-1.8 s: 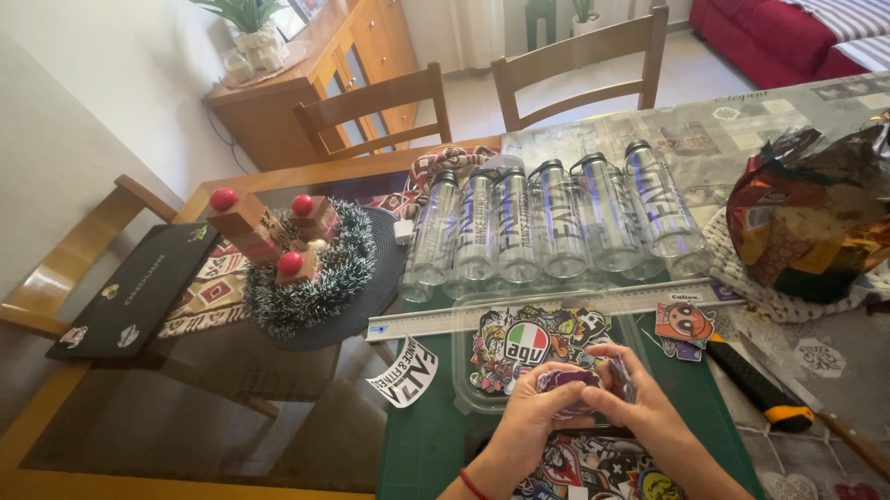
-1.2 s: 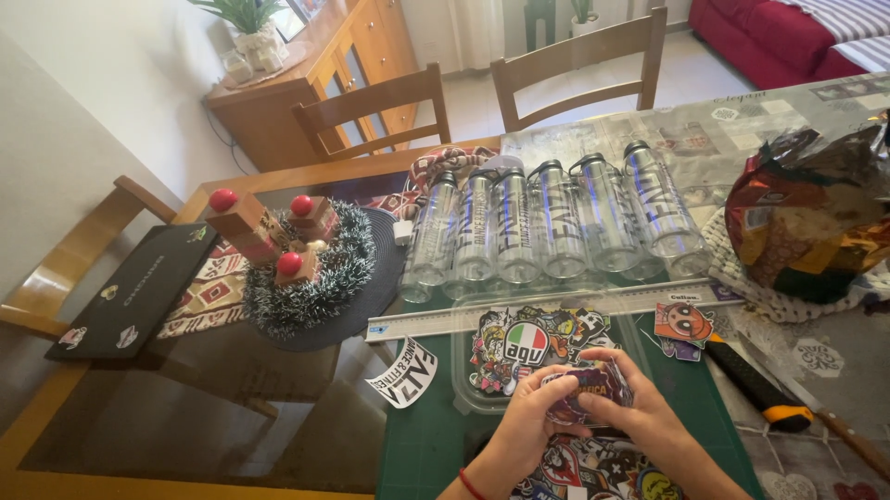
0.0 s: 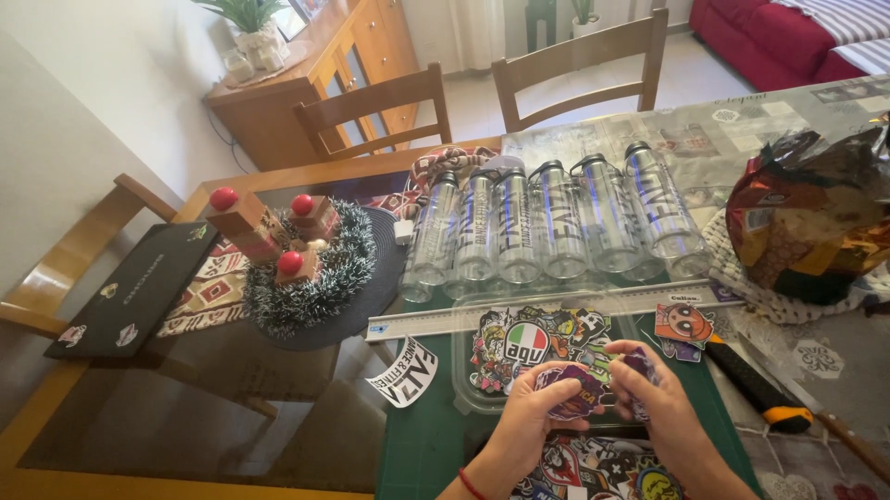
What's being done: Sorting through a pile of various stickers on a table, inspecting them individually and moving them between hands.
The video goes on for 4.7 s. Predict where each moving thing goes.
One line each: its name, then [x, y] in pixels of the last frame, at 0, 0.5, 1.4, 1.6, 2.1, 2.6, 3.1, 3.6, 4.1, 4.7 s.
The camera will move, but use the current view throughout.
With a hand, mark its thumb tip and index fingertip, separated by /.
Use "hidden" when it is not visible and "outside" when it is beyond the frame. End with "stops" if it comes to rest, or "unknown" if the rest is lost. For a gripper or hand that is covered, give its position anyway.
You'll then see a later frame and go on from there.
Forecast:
stack of purple stickers: [637, 379] [609, 385] [637, 377] [638, 375] [625, 380] [604, 387] [607, 386] [637, 378] [621, 382] [603, 385]
left hand: [581, 380]/[582, 371] [582, 379]/[579, 377] [576, 386]/[594, 365] [576, 386]/[591, 368] [584, 385]/[587, 372] [585, 381]/[591, 379] [587, 395]/[600, 386] [582, 385]/[597, 376] stops
right hand: [611, 368]/[605, 357] [584, 393]/[581, 365] [621, 374]/[609, 353] [625, 375]/[609, 348] [600, 379]/[594, 360] [578, 401]/[578, 363] [590, 382]/[580, 370] [620, 372]/[603, 344] [584, 394]/[583, 361] [582, 393]/[580, 361]

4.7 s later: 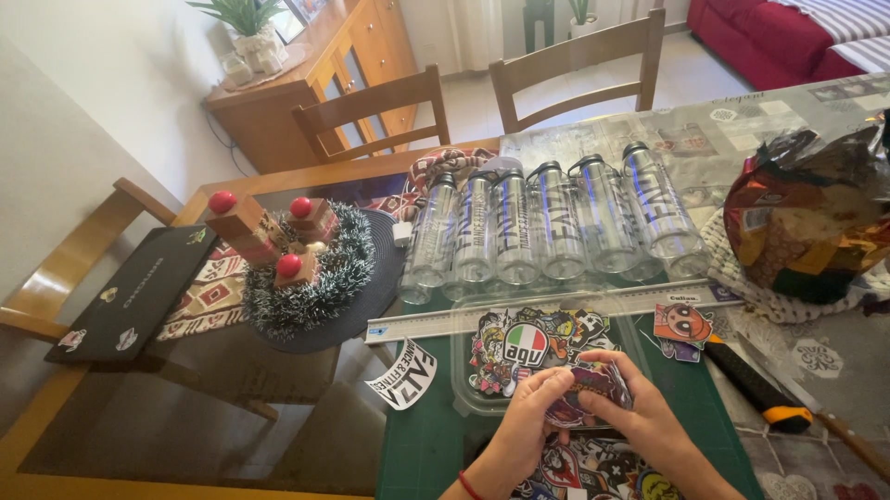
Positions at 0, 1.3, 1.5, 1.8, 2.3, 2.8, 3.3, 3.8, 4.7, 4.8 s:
stack of purple stickers: [602, 386] [632, 379] [611, 385] [599, 389] [610, 387] [641, 380] [631, 385] [612, 388] [635, 382] [638, 382]
left hand: [573, 372]/[589, 377] [586, 389]/[586, 380] [593, 386]/[591, 379] [588, 388]/[584, 379] [593, 393]/[589, 383] [560, 387]/[580, 364] [585, 387]/[591, 374] [602, 404]/[604, 386] [569, 387]/[587, 368] [568, 387]/[584, 367]
right hand: [581, 395]/[579, 362] [608, 370]/[599, 359] [587, 386]/[582, 364] [577, 404]/[573, 364] [597, 378]/[580, 367] [622, 369]/[612, 345] [613, 366]/[600, 360] [594, 381]/[579, 374] [616, 376]/[598, 357] [617, 376]/[600, 357]

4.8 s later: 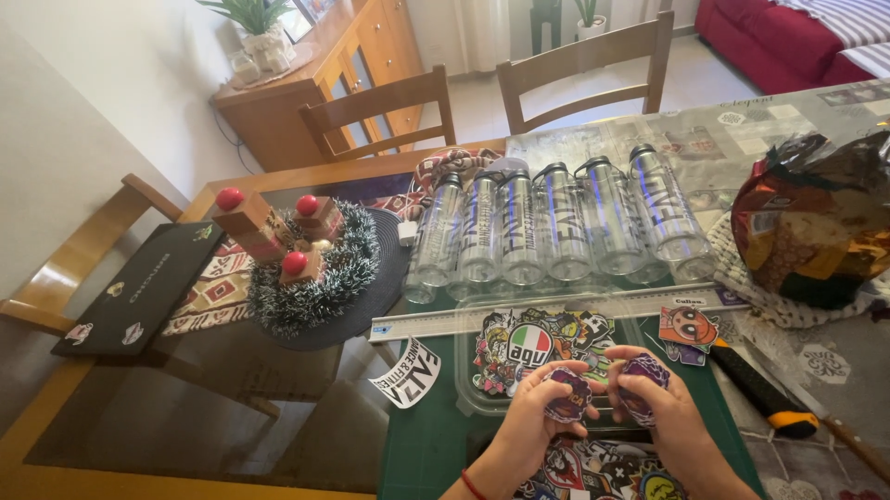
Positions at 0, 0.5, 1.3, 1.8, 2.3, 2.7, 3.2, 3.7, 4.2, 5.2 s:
stack of purple stickers: [642, 385] [614, 387] [610, 390] [646, 380] [613, 388] [611, 387] [641, 383] [608, 391] [626, 380] [607, 390]
left hand: [573, 388]/[589, 368] [593, 390]/[588, 382] [582, 380]/[599, 379] [577, 381]/[587, 374] [586, 384]/[582, 382] [578, 378]/[593, 377] [583, 378]/[590, 379] [586, 382]/[582, 384] [582, 382]/[598, 379] [589, 389]/[583, 381]
right hand: [621, 378]/[605, 359] [588, 396]/[589, 357] [591, 395]/[583, 367] [622, 381]/[608, 353] [583, 403]/[585, 364] [591, 391]/[588, 365] [620, 381]/[607, 355] [579, 405]/[579, 363] [609, 377]/[598, 360] [580, 408]/[579, 363]

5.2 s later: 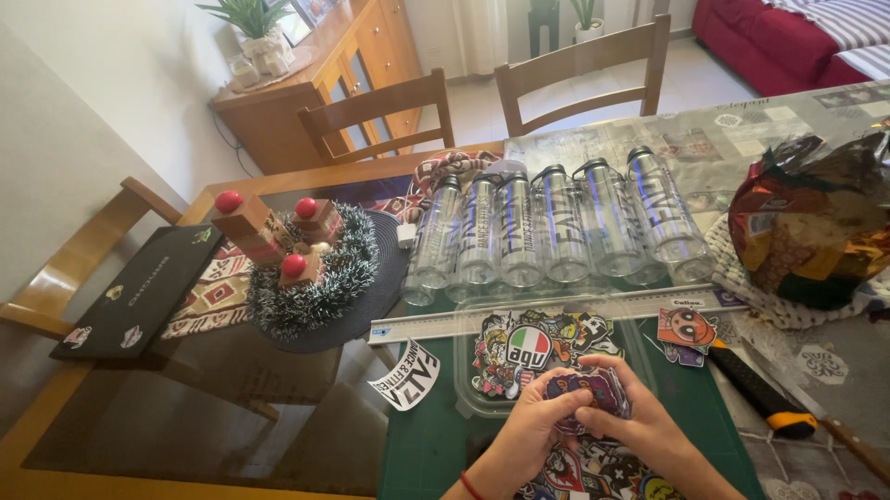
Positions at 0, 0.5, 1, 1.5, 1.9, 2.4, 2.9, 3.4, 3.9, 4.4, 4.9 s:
stack of purple stickers: [606, 392] [614, 388] [633, 386] [609, 392] [621, 384] [639, 381] [642, 380] [626, 391] [615, 388] [619, 388] [639, 385]
left hand: [589, 390]/[583, 383] [581, 380]/[588, 377] [580, 380]/[582, 379] [585, 388]/[599, 387] [581, 401]/[604, 380] [578, 397]/[598, 374] [583, 384]/[590, 378] [587, 384]/[581, 381] [590, 393]/[598, 389] [588, 390]/[598, 386] [577, 399]/[589, 373]
right hand: [579, 410]/[578, 365] [592, 391]/[586, 366] [613, 382]/[599, 359] [584, 398]/[581, 374] [607, 383]/[594, 364] [625, 374]/[610, 349] [624, 370]/[615, 347] [608, 374]/[591, 367] [600, 380]/[584, 368] [600, 386]/[590, 368] [611, 374]/[605, 357]

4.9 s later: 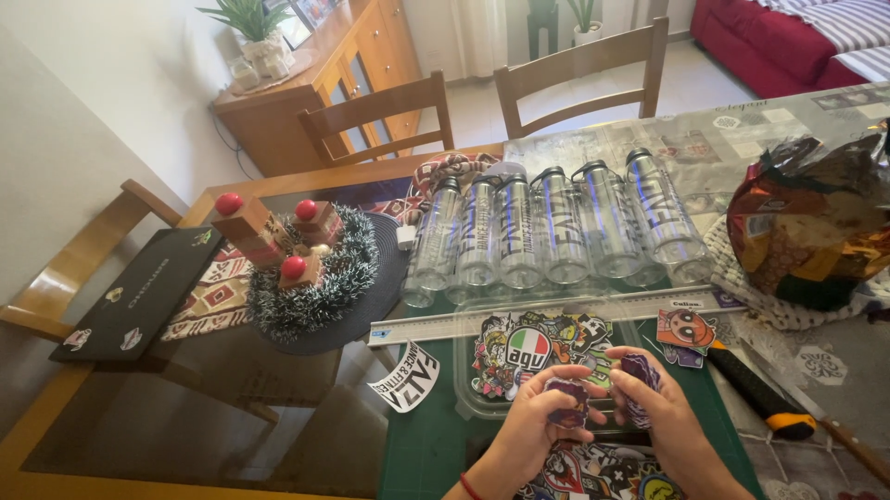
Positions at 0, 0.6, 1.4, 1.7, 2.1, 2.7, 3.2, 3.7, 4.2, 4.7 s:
stack of purple stickers: [638, 386] [616, 387] [616, 390] [638, 386] [629, 381] [621, 387] [610, 392] [641, 382] [615, 391] [608, 389]
left hand: [577, 400]/[589, 374] [597, 394]/[598, 391] [598, 399]/[604, 398] [578, 401]/[597, 377] [584, 389]/[589, 376] [583, 384]/[595, 381] [580, 394]/[598, 386] [574, 385]/[589, 374] [586, 388]/[583, 382] [577, 385]/[590, 380]
right hand: [611, 374]/[604, 358] [591, 390]/[587, 360] [592, 388]/[578, 370] [621, 377]/[604, 353] [598, 387]/[596, 357] [588, 398]/[587, 361] [594, 390]/[581, 370] [622, 376]/[612, 348] [582, 404]/[586, 360] [592, 393]/[585, 366]

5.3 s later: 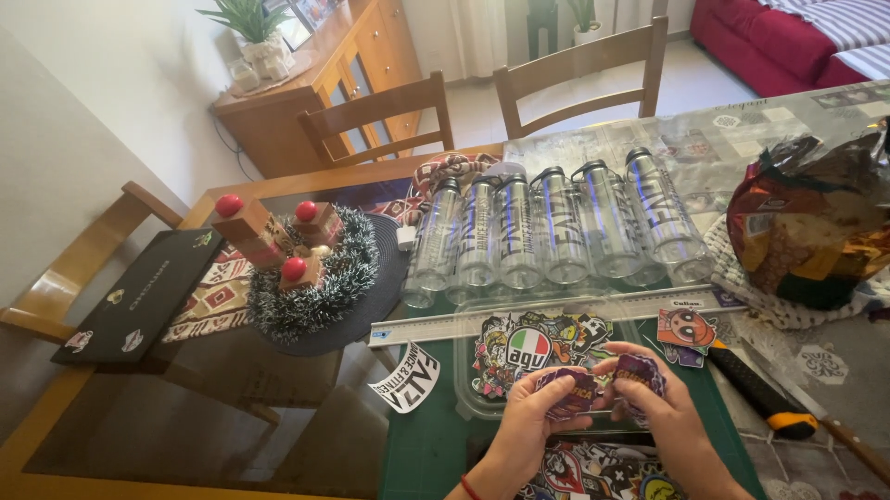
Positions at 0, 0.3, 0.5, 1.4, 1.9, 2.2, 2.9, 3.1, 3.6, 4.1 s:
stack of purple stickers: [569, 393] [567, 395] [568, 399] [568, 396] [572, 393] [573, 394] [571, 415] [572, 420] [572, 409] [565, 398]
stack of purple stickers: [638, 382] [635, 381] [613, 392] [637, 385] [632, 385] [627, 390] [606, 390] [605, 392] [624, 388] [638, 387]
left hand: [573, 377]/[585, 372] [578, 381]/[584, 379] [581, 386]/[577, 387] [569, 384]/[591, 377] [577, 380]/[590, 378] [579, 379]/[590, 381] [583, 385]/[592, 395] [584, 388]/[597, 400] [582, 388]/[599, 380] [570, 397]/[581, 368]
right hand: [618, 380]/[606, 350] [602, 386]/[598, 357] [579, 409]/[584, 359] [620, 382]/[608, 349] [609, 378]/[601, 350] [611, 375]/[593, 368] [585, 399]/[581, 368] [587, 398]/[579, 370] [613, 386]/[594, 362] [612, 377]/[603, 359]

